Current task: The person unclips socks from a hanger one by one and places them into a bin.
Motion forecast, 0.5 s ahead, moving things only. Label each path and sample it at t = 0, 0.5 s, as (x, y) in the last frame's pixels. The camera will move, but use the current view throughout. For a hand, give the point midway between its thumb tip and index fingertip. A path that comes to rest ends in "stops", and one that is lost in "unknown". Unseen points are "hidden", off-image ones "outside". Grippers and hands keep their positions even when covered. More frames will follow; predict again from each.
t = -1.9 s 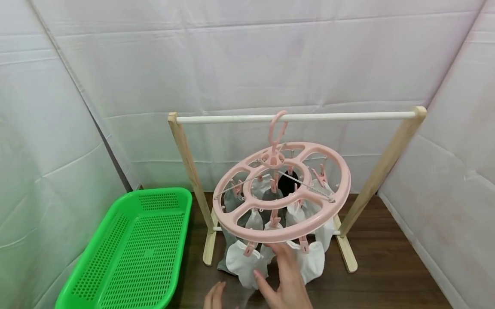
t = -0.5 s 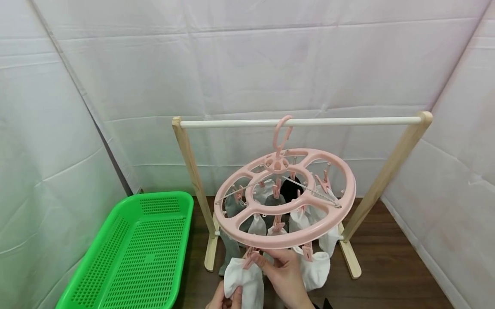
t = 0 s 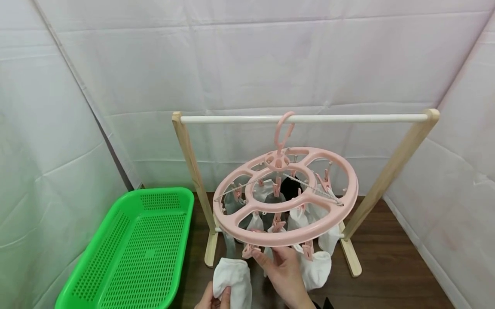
white ankle sock: (234, 284) (219, 281)
left hand: (230, 281) (215, 273)

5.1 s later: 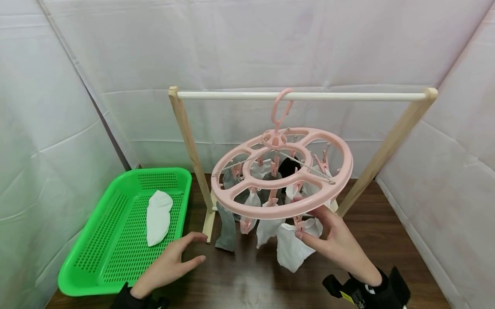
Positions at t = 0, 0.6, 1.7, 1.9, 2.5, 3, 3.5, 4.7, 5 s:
white ankle sock: (294, 246) (286, 247) (267, 251) (264, 250) (261, 252) (259, 251) (258, 251) (221, 250) (202, 244)
left hand: (213, 244) (245, 244) (267, 233) (267, 235) (266, 235) (266, 238) (263, 235) (226, 238) (207, 231)
right hand: (297, 211) (290, 217) (261, 218) (262, 218) (264, 222) (268, 218) (273, 217) (283, 214) (286, 214)

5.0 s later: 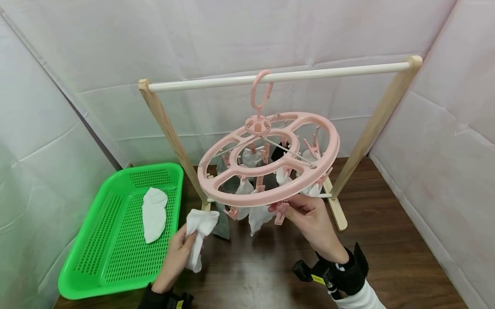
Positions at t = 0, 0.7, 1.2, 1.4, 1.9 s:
white ankle sock: (199, 237) (172, 220) (162, 215) (158, 214) (147, 211)
left hand: (203, 224) (179, 212) (170, 209) (165, 206) (153, 204)

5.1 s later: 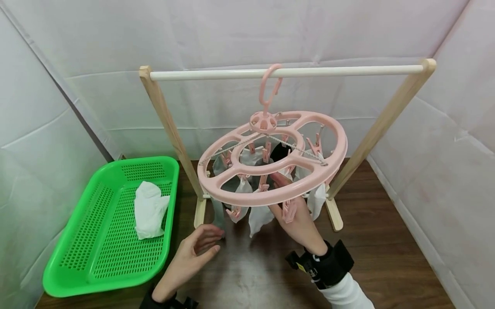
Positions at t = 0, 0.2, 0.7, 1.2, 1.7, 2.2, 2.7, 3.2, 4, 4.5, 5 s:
white ankle sock: (260, 217) (260, 217) (260, 217) (260, 217) (259, 223) (251, 231) (234, 237) (208, 240) (166, 225) (148, 218) (132, 210)
left hand: (225, 234) (228, 235) (235, 230) (246, 214) (255, 214) (245, 223) (232, 225) (206, 229) (161, 216) (140, 209) (129, 205)

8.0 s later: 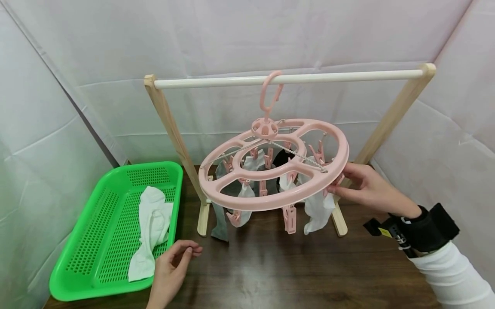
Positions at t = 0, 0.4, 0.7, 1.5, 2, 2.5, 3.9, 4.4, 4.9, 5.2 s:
white ankle sock: (319, 212) (319, 210) (325, 215) (311, 225) (298, 233) (281, 234) (255, 238) (249, 244) (244, 253) (236, 250)
left hand: (200, 243) (201, 244) (205, 244) (229, 249) (235, 248) (245, 243) (247, 219) (242, 222) (237, 237) (229, 235)
right hand: (326, 183) (331, 182) (333, 184) (323, 193) (307, 203) (286, 206) (264, 195) (262, 197) (271, 190) (274, 188)

